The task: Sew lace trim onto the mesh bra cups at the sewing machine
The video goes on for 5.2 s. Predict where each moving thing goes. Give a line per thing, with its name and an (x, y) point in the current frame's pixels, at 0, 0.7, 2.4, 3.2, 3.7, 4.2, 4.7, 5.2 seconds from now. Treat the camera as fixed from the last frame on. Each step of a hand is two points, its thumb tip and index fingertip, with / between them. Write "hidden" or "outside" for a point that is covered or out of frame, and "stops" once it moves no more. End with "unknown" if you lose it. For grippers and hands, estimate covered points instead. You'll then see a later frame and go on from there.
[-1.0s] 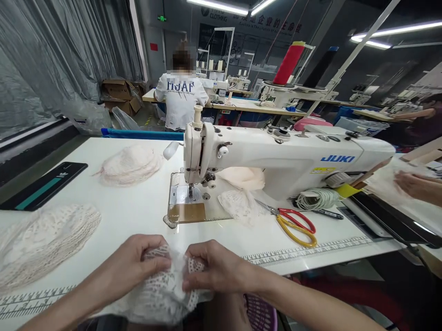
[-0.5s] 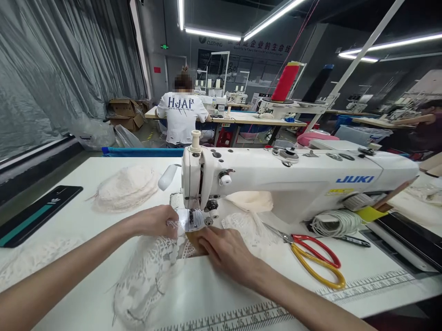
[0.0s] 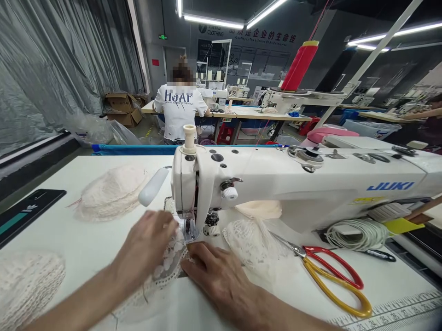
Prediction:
white lace and mesh bra cup: (157, 271) (137, 264) (149, 234) (151, 226) (203, 240) (280, 259) (255, 246) (255, 246)
white lace and mesh bra cup: (254, 246) (254, 246) (254, 246) (254, 246) (254, 246) (226, 279) outside outside
left hand: (171, 228)/(176, 236) (180, 263)/(190, 256) (181, 239)/(193, 238) (184, 236)/(193, 237) unknown
right hand: (195, 270)/(187, 268) (196, 246)/(179, 228) (200, 261)/(190, 250) (198, 266)/(189, 250) (202, 308)/(206, 298) (306, 252)/(313, 272) (197, 316)/(189, 283) (176, 303)/(178, 270)

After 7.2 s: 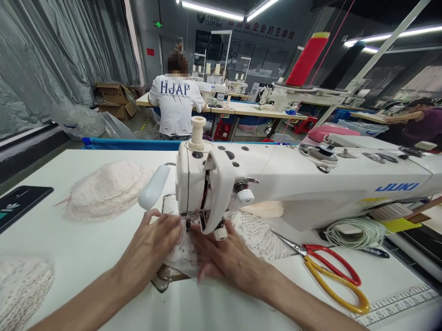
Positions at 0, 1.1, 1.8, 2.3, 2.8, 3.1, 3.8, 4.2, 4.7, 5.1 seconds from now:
white lace and mesh bra cup: (185, 253) (185, 248) (182, 246) (182, 243) (183, 235) (179, 221) (177, 224) (176, 217) (163, 252) (150, 324)
left hand: (181, 237)/(184, 244) (179, 254)/(180, 269) (173, 257)/(179, 273) (177, 266)/(187, 268) (183, 263)/(191, 262) (181, 243)/(193, 241) (182, 257)/(190, 251) (176, 241)/(190, 233) (147, 280)/(163, 276) (166, 315)/(185, 291)
right hand: (192, 277)/(193, 240) (188, 267)/(199, 262) (196, 264)/(193, 269) (200, 269)/(190, 273) (184, 307)/(194, 263) (184, 286)/(190, 238) (186, 294)/(194, 254) (190, 265)/(195, 238) (183, 282)/(189, 259) (193, 303)/(185, 301)

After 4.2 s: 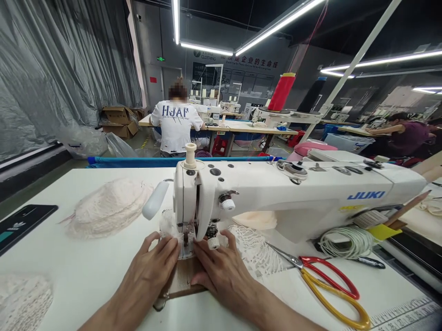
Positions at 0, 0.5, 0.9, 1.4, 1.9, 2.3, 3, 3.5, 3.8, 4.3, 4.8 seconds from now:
white lace and mesh bra cup: (174, 230) (161, 264) outside outside (135, 330) (136, 322) (151, 254) (151, 243) (152, 242) (146, 234) (130, 275)
left hand: (174, 253)/(187, 245) (145, 293)/(160, 291) (163, 324)/(182, 301) (166, 262)/(178, 250) (170, 259)/(180, 251) (163, 255)/(175, 245) unknown
right hand: (188, 278)/(192, 251) (180, 295)/(186, 272) (190, 313)/(182, 314) (191, 293)/(185, 300) (191, 294)/(187, 300) (190, 295)/(185, 298) (177, 305)/(183, 264) (178, 309)/(186, 266) (179, 313)/(185, 269) (182, 304)/(186, 267) (140, 318)/(140, 320)

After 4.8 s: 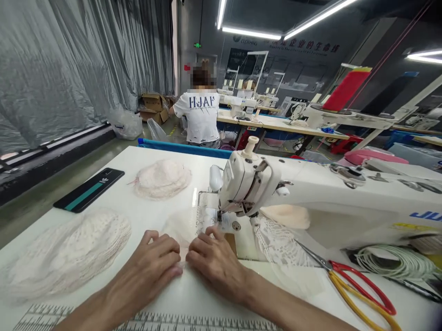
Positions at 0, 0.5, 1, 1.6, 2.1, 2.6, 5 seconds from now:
white lace and mesh bra cup: (184, 232) outside outside outside outside outside (202, 218)
left hand: (177, 262)/(180, 269) outside outside outside outside outside (214, 234)/(221, 241)
right hand: (191, 261)/(190, 263) outside unknown

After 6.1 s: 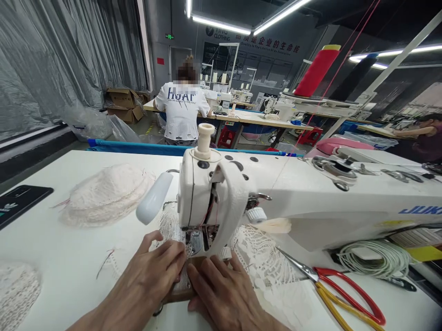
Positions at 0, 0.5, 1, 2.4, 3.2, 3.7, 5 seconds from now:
white lace and mesh bra cup: (160, 241) (160, 236) outside outside (198, 261) (194, 264) (190, 249)
left hand: (177, 258)/(189, 259) (180, 245)/(181, 258) (156, 300)/(143, 318) (171, 314)/(180, 324) (176, 254)/(189, 248) (177, 264)/(188, 268) (180, 257)/(194, 249)
right hand: (184, 298)/(189, 269) (183, 286)/(188, 258) outside/(172, 301) (200, 308)/(203, 305) (202, 256)/(198, 246) outside/(191, 273) (189, 323)/(193, 255)

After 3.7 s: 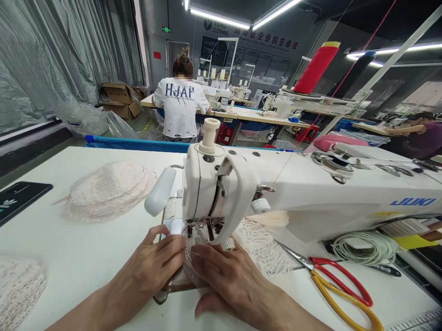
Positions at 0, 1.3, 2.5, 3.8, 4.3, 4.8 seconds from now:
white lace and mesh bra cup: (264, 250) (264, 250) (264, 250) (264, 250) (242, 279) outside
white lace and mesh bra cup: (197, 256) (193, 242) (187, 227) hidden hidden outside
left hand: (181, 256)/(192, 260) (184, 250)/(197, 242) (163, 255)/(190, 238) unknown
right hand: (191, 321)/(194, 265) (194, 310)/(196, 248) (204, 258)/(198, 263) unknown

